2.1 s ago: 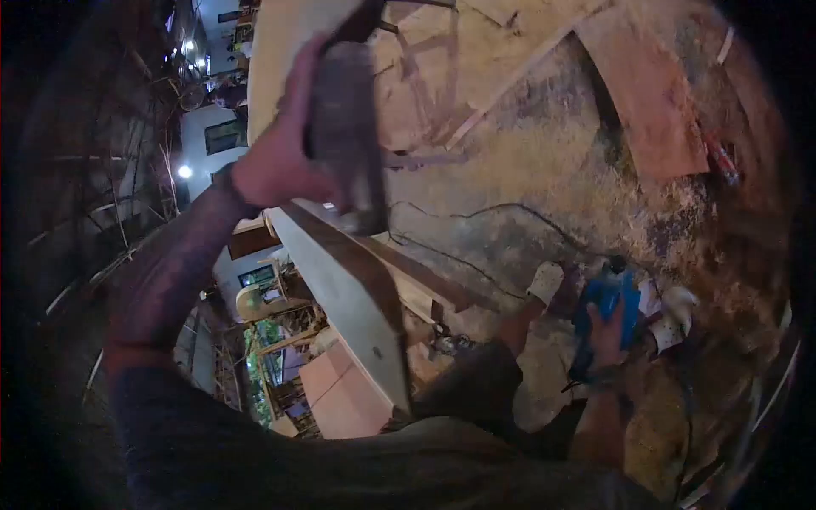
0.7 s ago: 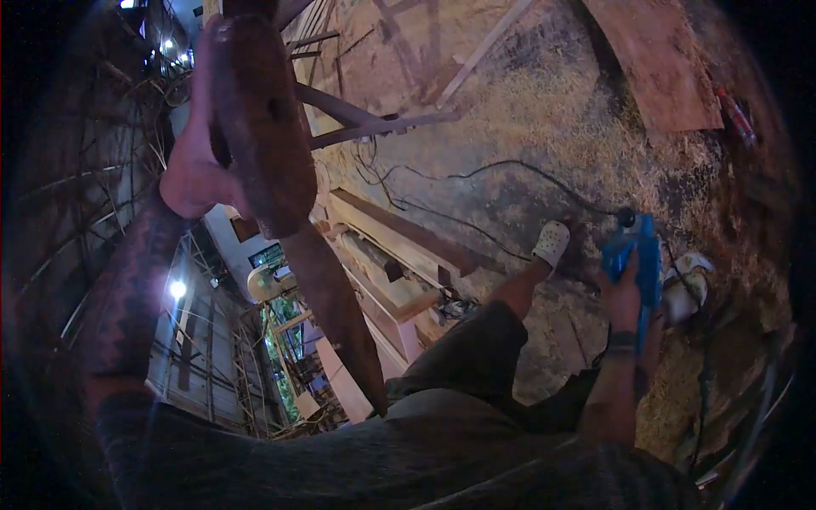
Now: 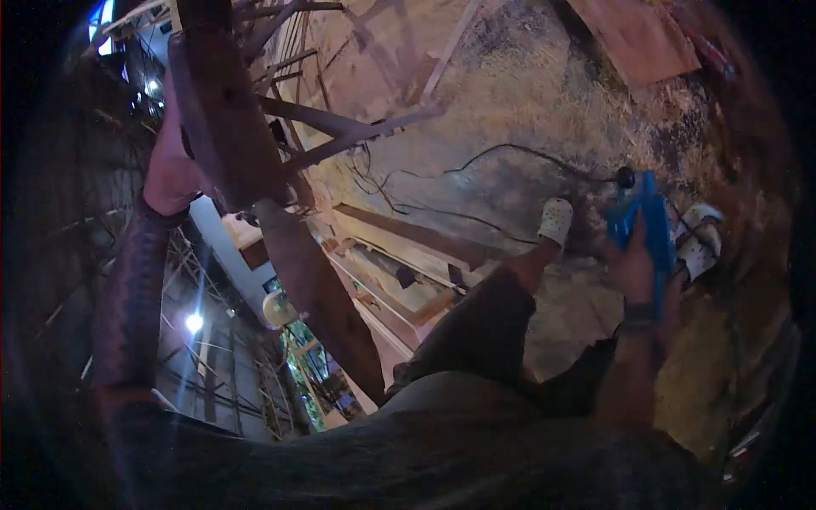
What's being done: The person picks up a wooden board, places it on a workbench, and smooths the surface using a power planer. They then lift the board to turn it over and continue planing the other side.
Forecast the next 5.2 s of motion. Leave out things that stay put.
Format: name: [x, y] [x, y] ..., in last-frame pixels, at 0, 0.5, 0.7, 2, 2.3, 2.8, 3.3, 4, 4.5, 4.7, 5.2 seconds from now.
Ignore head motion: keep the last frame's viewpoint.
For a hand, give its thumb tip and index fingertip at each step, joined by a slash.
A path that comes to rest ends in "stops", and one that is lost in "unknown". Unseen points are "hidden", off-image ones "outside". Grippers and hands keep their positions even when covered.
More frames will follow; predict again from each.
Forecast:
blue electric power planer: [641, 227] [644, 247] [646, 240] [590, 123] [596, 104] [591, 122] [582, 123] [593, 120] [595, 135] [599, 125] [587, 133]
left hand: [202, 203]/[206, 25] [211, 224]/[204, 38] [201, 192]/[187, 42] [410, 241]/[390, 252] [394, 314]/[327, 359] [390, 321]/[322, 367] [391, 324]/[334, 352] [488, 241]/[487, 239] [490, 243]/[492, 235] [492, 242]/[492, 236] [504, 234]/[497, 232]
right hand: [606, 241]/[641, 216] [618, 253]/[656, 235] [608, 249]/[645, 234] [558, 107]/[551, 78] [574, 94]/[564, 81] [571, 114]/[550, 108] [552, 117]/[546, 109] [557, 111]/[556, 106] [555, 128]/[564, 122] [559, 119]/[566, 111] [548, 124]/[560, 115]

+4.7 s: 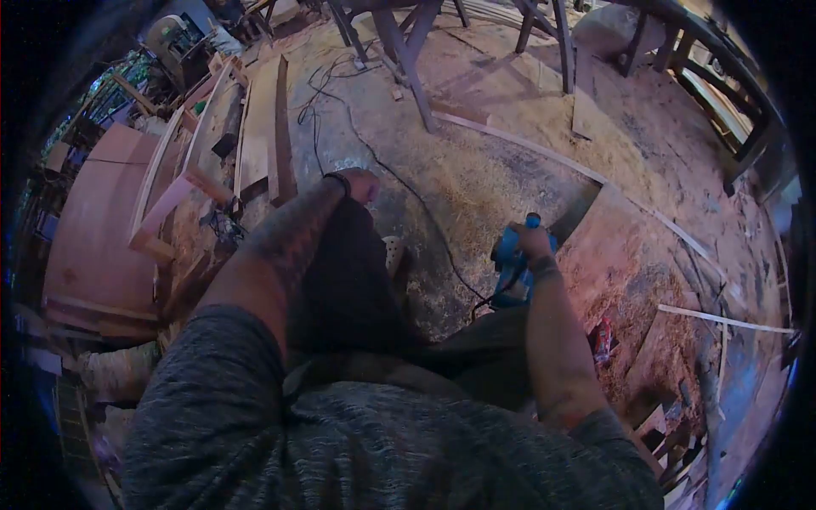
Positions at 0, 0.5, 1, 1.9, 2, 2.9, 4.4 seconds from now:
blue electric power planer: [516, 263] [506, 254] [487, 246] [228, 103] [221, 79] hidden hidden
left hand: [362, 201]/[367, 199] [384, 207]/[380, 200] [412, 185]/[413, 180] [218, 101]/[275, 104] [230, 75]/[288, 80] unknown
right hand: [509, 227]/[513, 232] [502, 218]/[509, 228] [474, 244]/[494, 236] [105, 142]/[232, 137] [80, 138]/[247, 108] unknown

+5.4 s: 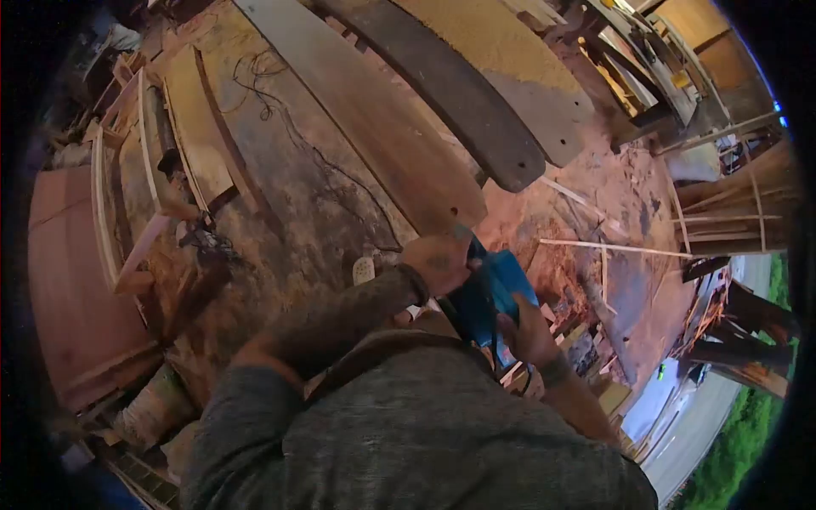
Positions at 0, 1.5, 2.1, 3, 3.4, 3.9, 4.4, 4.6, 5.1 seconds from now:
blue electric power planer: [490, 296] [429, 222] [394, 170] [331, 97] [415, 184] [475, 255] [428, 198] [405, 174] [352, 119]
left hand: [475, 263]/[466, 241] [416, 182]/[409, 163] [378, 131]/[375, 114] [317, 70]/[328, 62] [402, 152]/[401, 148] [462, 227]/[460, 212] [402, 172]/[407, 148] [379, 149]/[388, 126] [331, 97]/[342, 75]
right hand: [498, 320]/[510, 298] [430, 231]/[448, 220] [387, 168]/[409, 169] [312, 74]/[333, 86] [413, 191]/[430, 184] [481, 286]/[496, 261] [428, 215]/[448, 210] [401, 181]/[422, 180] [342, 113]/[366, 111]

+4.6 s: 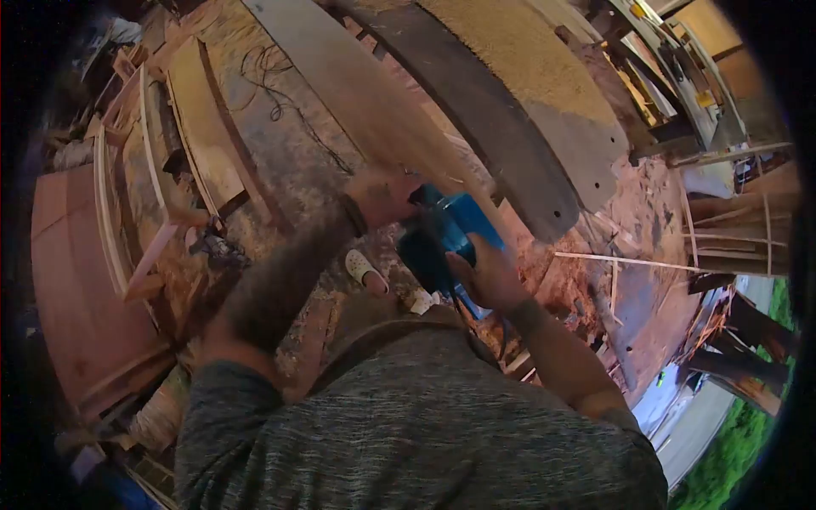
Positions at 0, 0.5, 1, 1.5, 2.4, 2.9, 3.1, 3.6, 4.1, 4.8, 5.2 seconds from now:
blue electric power planer: [449, 242] [389, 170] [337, 114] [316, 83] [269, 19] [255, 5] [252, 1] outside outside outside outside
left hand: [422, 211]/[430, 181] [362, 135]/[373, 108] [323, 86]/[333, 64] [312, 48]/[316, 38] [260, 7]/outside outside outside outside outside outside outside
right hand: [448, 258]/[465, 246] [381, 169]/[405, 161] [319, 98]/[353, 106] [291, 51]/[319, 65] [253, 3]/[273, 9] outside outside outside outside outside outside

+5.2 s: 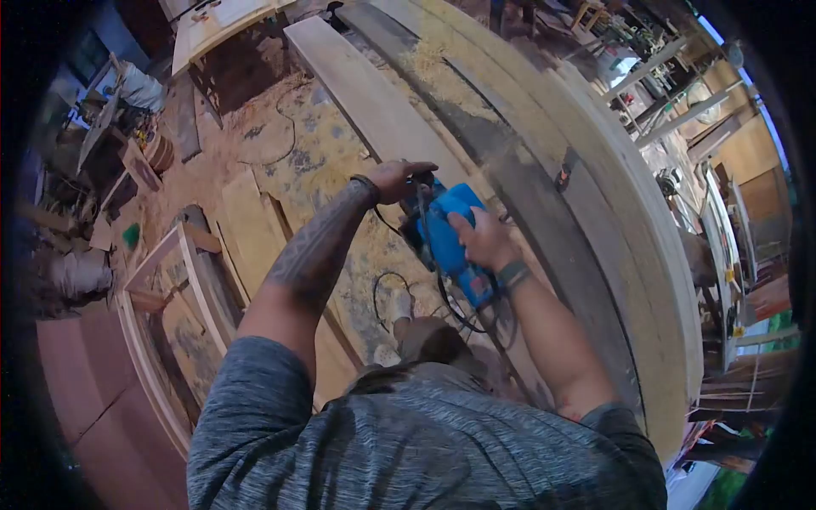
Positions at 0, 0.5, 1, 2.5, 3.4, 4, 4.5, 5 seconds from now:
blue electric power planer: [447, 232] [409, 169] [380, 125] [317, 52] [295, 30] [287, 23] [286, 21] [327, 28]
left hand: [422, 187]/[435, 166] [388, 138]/[398, 120] [362, 99]/[372, 85] [308, 42]/[317, 34] [290, 22]/[299, 14] [284, 15]/[293, 9] [281, 14]/[290, 7] [273, 39]/[285, 29]
right hand: [451, 215]/[462, 220] [402, 148]/[420, 163] [370, 103]/[387, 116] [309, 36]/[323, 44] [290, 19]/[302, 27] [282, 10]/[293, 17] [278, 5]/[288, 13] [326, 23]/[344, 27]

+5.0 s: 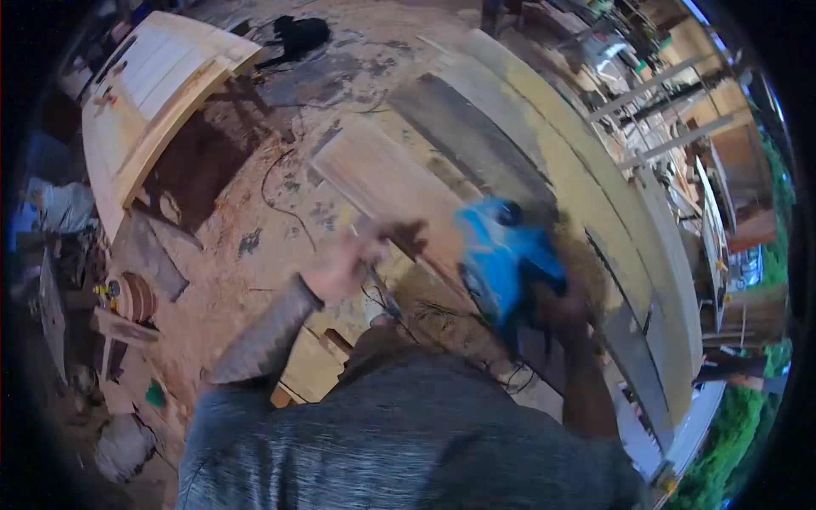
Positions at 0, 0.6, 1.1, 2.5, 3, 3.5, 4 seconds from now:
blue electric power planer: [506, 263] [570, 493] outside outside [638, 509] [655, 494] [667, 476]
left hand: [366, 262]/[382, 229] [548, 403]/[562, 390] [575, 456]/[571, 457] [637, 506]/[636, 505] [644, 502]/[645, 497] [658, 487]/[660, 480] [666, 473]/[668, 466]
right hand: [534, 286]/[539, 269] [580, 500]/[576, 498] outside outside outside/[639, 509] [655, 499]/[657, 494] [663, 484]/[667, 476]

